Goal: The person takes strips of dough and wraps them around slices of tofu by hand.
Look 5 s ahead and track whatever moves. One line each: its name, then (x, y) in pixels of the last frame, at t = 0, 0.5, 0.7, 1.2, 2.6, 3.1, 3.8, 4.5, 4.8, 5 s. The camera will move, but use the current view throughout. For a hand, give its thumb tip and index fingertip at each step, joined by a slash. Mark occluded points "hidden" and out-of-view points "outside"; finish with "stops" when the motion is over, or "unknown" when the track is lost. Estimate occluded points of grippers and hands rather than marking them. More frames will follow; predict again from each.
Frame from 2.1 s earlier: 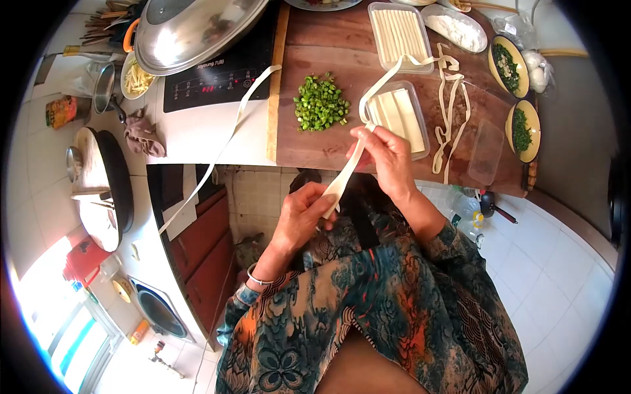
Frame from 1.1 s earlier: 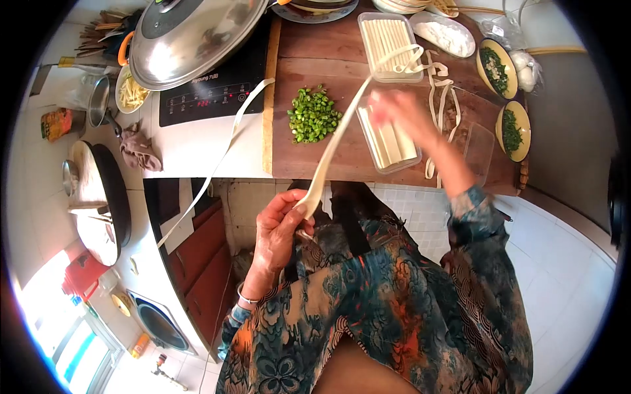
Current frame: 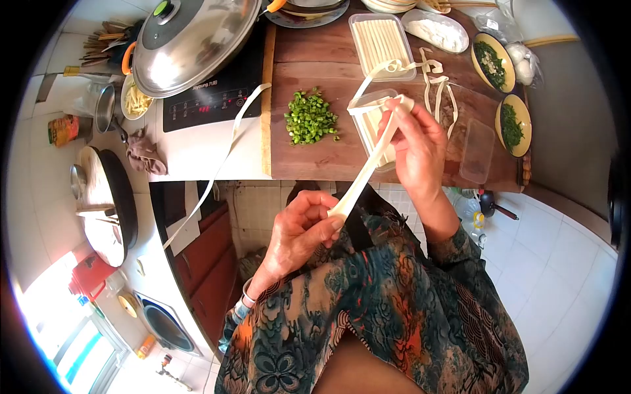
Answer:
long flat dough strip: (392, 123) (436, 120) (445, 123) (448, 127) (371, 150) (375, 152) (367, 150) (369, 161) (360, 168) (335, 158)
left hand: (338, 220)/(336, 203) (352, 205)/(358, 187) (358, 203)/(360, 179) (361, 197)/(364, 183) (365, 174)/(367, 171) (370, 168)/(374, 164) (363, 163)/(365, 168) (362, 183)/(367, 180) (350, 167)/(357, 159) (310, 143)/(317, 138)
right hand: (403, 110)/(388, 104) (458, 100)/(446, 84) (472, 98)/(462, 86) (476, 105)/(464, 93) (379, 138)/(375, 133) (380, 139)/(377, 135) (363, 152)/(355, 148) (372, 133)/(356, 140) (370, 131)/(350, 131) (344, 159)/(330, 166)

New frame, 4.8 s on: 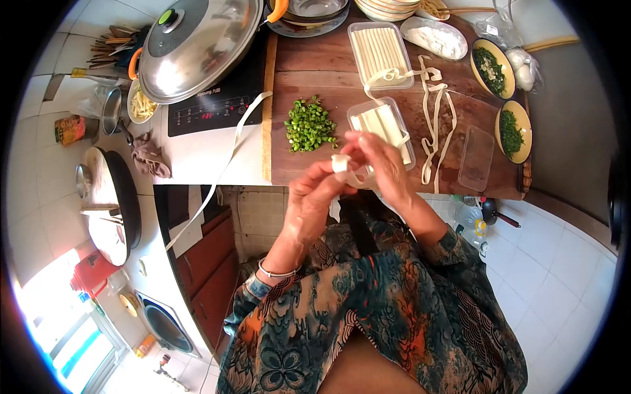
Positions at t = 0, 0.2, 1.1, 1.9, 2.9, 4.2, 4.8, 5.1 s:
long flat dough strip: (353, 175) (328, 165) (310, 164) (329, 159) (324, 178) (357, 169) (351, 177) (348, 182)
left hand: (342, 174)/(349, 167) (304, 151)/(311, 146) (237, 136)/(247, 130) (182, 158)/(187, 153) (217, 204)/(224, 207) (305, 198)/(307, 179) (347, 184)/(353, 187) (335, 189)/(339, 191)
right hand: (363, 139)/(345, 139) (337, 167)/(324, 174) (345, 180)/(341, 187) (390, 166)/(384, 168) (383, 164)/(382, 168) (389, 159)/(390, 163) (356, 181)/(354, 171) (360, 180)/(363, 178)

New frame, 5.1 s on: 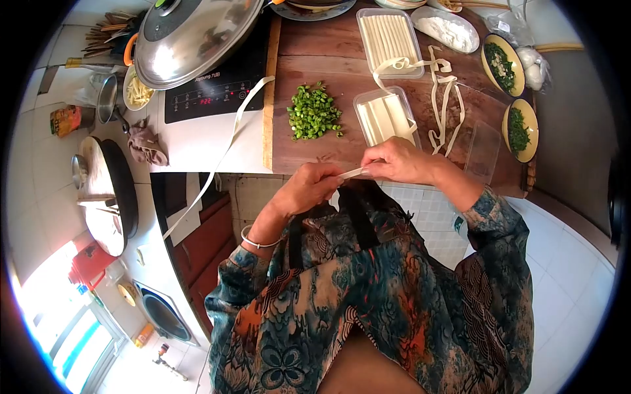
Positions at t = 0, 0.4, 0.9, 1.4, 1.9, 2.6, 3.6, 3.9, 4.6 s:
long flat dough strip: (353, 173) (356, 164) (366, 147) (368, 133) (390, 102) (381, 133) (373, 143) (386, 131) (307, 115)
left hand: (340, 180)/(344, 182) (312, 178)/(317, 181) (316, 176)/(320, 153) (343, 159)/(348, 147) (369, 133)/(366, 95) (376, 146)/(373, 146) (285, 193)/(284, 199) (235, 208)/(238, 192) (160, 236)/(158, 222)
right hand: (367, 172)/(369, 170) (390, 157)/(389, 156) (409, 135)/(404, 131) (401, 117)/(394, 111) (413, 95)/(408, 91) (389, 131)/(389, 125) (458, 115)/(456, 112) (491, 85)/(491, 89) (485, 39)/(480, 41)

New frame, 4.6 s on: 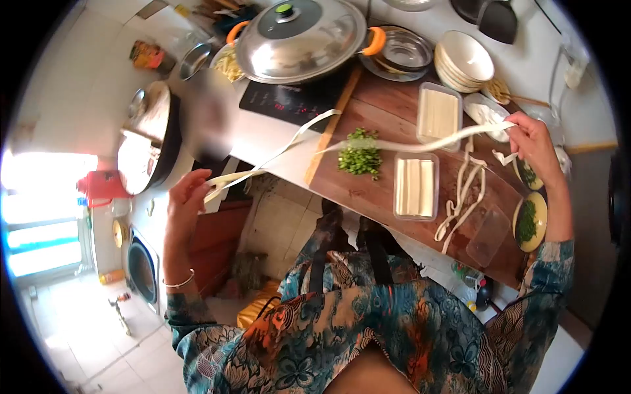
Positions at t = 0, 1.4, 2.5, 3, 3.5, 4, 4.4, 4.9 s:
long flat dough strip: (370, 144) (264, 201) (253, 178) (283, 149) (310, 139) (335, 110) (362, 102) (376, 108)
left hand: (206, 186)/(209, 175) (194, 242)/(193, 238) (205, 255)/(204, 255) (197, 295)/(192, 292) (297, 150)/(293, 132) (301, 107)/(303, 102) (322, 101)/(323, 99) (343, 115)/(345, 114)
right hand: (508, 129)/(505, 130) (342, 96)/(358, 98) (395, 28)/(394, 36) (395, 37)/(396, 37) (337, 111)/(344, 105) (403, 129)/(408, 135) (441, 114)/(435, 115) (463, 109)/(456, 109)

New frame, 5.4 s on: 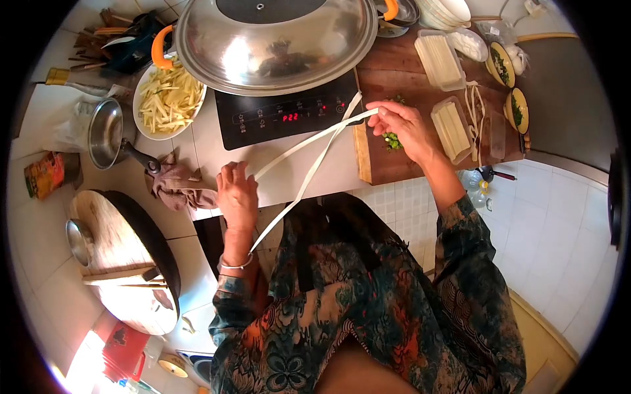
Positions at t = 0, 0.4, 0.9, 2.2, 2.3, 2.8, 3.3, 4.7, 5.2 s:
long flat dough strip: (271, 164) (260, 181) (262, 176) (277, 166) (276, 167) (302, 181) (309, 183) (308, 176) (308, 176)
flat dough strip: hidden hidden hidden hidden hidden hidden hidden (467, 129) (505, 144)
left hand: (247, 180)/(246, 166) (343, 154)/(341, 134) (351, 139)/(352, 137) (336, 138)/(334, 123) (337, 139)/(335, 124) (351, 134)/(353, 124) (359, 135)/(362, 127) (449, 130)/(454, 113) (463, 138)/(468, 118)
right hand: (382, 110)/(368, 109) (378, 124)/(364, 119) (371, 123)/(364, 121) (366, 76)/(363, 75) (366, 77)/(364, 75) (367, 94)/(364, 88) (385, 87)/(384, 80) (462, 111)/(464, 102) (511, 145)/(510, 136)

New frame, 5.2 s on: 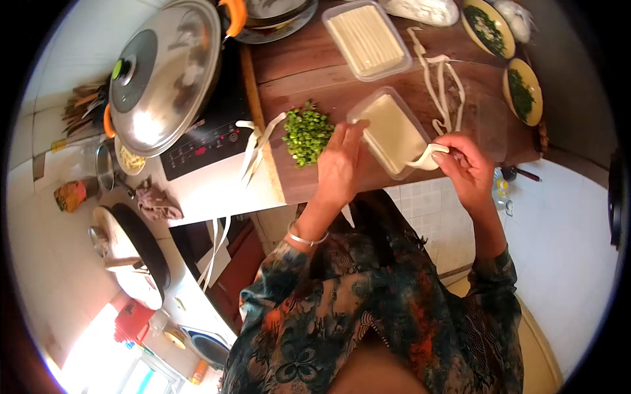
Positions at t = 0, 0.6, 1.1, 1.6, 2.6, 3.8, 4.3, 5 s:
flat dough strip: (426, 158) (431, 179) (393, 171) (393, 169) (396, 187) (385, 185) (393, 180) (386, 190)
left hand: (365, 155)/(369, 126) (399, 205)/(406, 198) (385, 185)/(384, 154) (391, 184)/(395, 181) (334, 212)/(334, 210) (330, 214)/(331, 212) (337, 212)/(338, 213) (356, 229)/(362, 223)
right hand: (438, 157)/(436, 143) (469, 158)/(462, 148) (407, 168)/(400, 156) (399, 170)/(383, 164) (463, 159)/(443, 153) (443, 156)/(433, 146) (450, 146)/(447, 144) (389, 190)/(372, 189)

